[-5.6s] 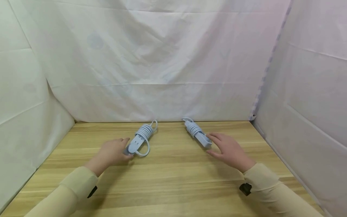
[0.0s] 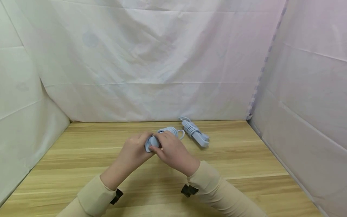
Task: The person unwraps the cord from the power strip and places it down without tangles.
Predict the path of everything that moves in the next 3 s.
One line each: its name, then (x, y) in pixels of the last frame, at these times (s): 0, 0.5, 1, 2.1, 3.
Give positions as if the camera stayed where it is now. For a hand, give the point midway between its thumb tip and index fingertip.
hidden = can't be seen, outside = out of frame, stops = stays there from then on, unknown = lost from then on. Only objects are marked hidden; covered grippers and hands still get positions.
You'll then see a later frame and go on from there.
pale blue power strip with cord: (159, 136) (159, 138) (158, 138) (156, 143) (157, 139)
right hand: (151, 144) (151, 145) (152, 146) (153, 150) (156, 150)

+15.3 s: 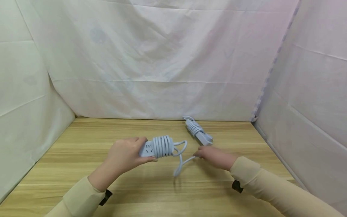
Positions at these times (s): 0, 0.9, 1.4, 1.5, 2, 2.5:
pale blue power strip with cord: (157, 148) (156, 142) (155, 137) (155, 137) (157, 135) (159, 135)
left hand: (148, 156) (148, 151) (147, 146) (147, 146) (150, 143) (153, 143)
right hand: (198, 159) (197, 170) (195, 161) (195, 161) (178, 163) (171, 156)

